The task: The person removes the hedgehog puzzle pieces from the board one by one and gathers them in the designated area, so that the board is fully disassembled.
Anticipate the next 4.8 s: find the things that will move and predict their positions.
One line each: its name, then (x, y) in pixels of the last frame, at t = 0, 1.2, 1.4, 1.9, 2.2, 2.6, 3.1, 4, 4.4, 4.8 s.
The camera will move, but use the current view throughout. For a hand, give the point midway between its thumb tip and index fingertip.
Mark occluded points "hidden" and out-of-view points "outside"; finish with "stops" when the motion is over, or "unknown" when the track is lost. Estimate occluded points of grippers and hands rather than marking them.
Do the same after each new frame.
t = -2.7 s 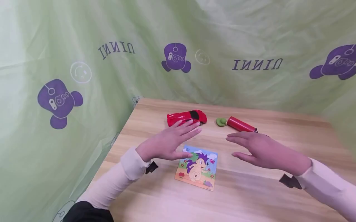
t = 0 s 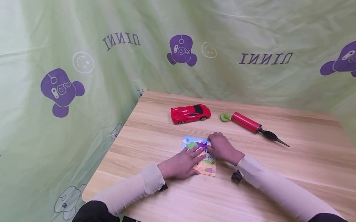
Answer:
corner puzzle piece with cloud and pink butterfly: (208, 147) (247, 146) stops
edge puzzle piece with purple spikes: (199, 145) (198, 139) stops
edge puzzle piece with hedgehog nose and flower: (209, 158) (207, 152) stops
orange corner puzzle piece with purple rock: (209, 169) (206, 162) stops
right hand: (208, 144) (248, 142) (247, 143) (247, 144) (237, 139) (200, 139) (199, 139) (198, 137) stops

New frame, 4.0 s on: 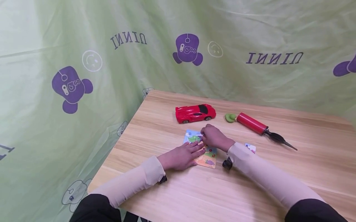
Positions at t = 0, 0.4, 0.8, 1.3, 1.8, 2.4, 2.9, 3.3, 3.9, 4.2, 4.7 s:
edge puzzle piece with purple spikes: (200, 138) (200, 137) (201, 138) (201, 138) (204, 134) (231, 138) (237, 144) stops
right hand: (202, 137) (202, 137) (202, 136) (203, 136) (205, 130) (234, 135) (239, 141) (237, 137) (191, 135) stops

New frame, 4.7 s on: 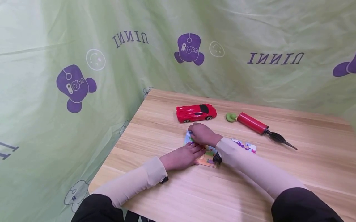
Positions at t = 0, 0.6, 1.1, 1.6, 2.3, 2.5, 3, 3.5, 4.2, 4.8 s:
corner puzzle piece with sky and green bush: (190, 136) (191, 136) (222, 137) (225, 140) stops
edge puzzle piece with hedgehog nose and flower: (211, 152) (211, 152) (211, 152) (211, 152) (211, 152) (211, 152) (207, 155) (206, 154) (207, 154) (230, 147)
right hand: (190, 133) (191, 132) (222, 133) (223, 136) (214, 140) (207, 151) (205, 151) (205, 149) (206, 147) (232, 144)

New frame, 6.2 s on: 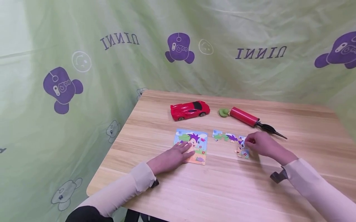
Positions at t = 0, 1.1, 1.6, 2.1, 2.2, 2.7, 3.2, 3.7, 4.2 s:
puzzle piece with peach hedgehog body: (191, 145) (190, 146) (190, 146) (190, 145) (190, 145) (195, 139) (223, 139) (228, 148) (228, 150)
right hand: (244, 145) (191, 146) (191, 146) (190, 144) (190, 144) (197, 133) (225, 133) (230, 141) (229, 142)

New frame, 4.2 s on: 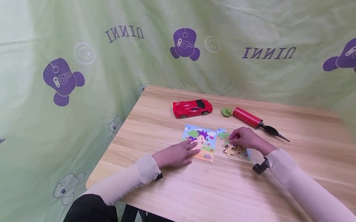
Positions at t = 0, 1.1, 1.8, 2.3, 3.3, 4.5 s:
edge puzzle piece with spikes and grass: (188, 139) (188, 139) (188, 140) (193, 137) (219, 144) (218, 142)
left hand: (197, 158) (193, 162) (192, 163) (193, 163) (188, 162) (187, 162)
right hand: (231, 142) (191, 141) (189, 141) (193, 133) (220, 142) (199, 154)

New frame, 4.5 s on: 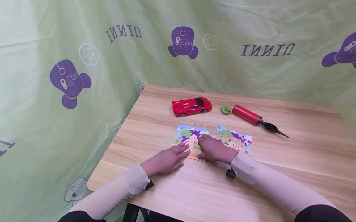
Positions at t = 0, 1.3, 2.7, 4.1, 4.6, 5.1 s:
orange corner puzzle piece with purple rock: (200, 154) (223, 149) (245, 164) (245, 160) stops
edge puzzle piece with hedgehog feet: (191, 153) (191, 153) (191, 153) (189, 151) (190, 150) (192, 146)
left hand: (187, 160) (187, 159) (188, 159) (183, 156) (180, 157) (179, 157)
right hand: (199, 152) (225, 142) (248, 158) (191, 150) (191, 151) (194, 145)

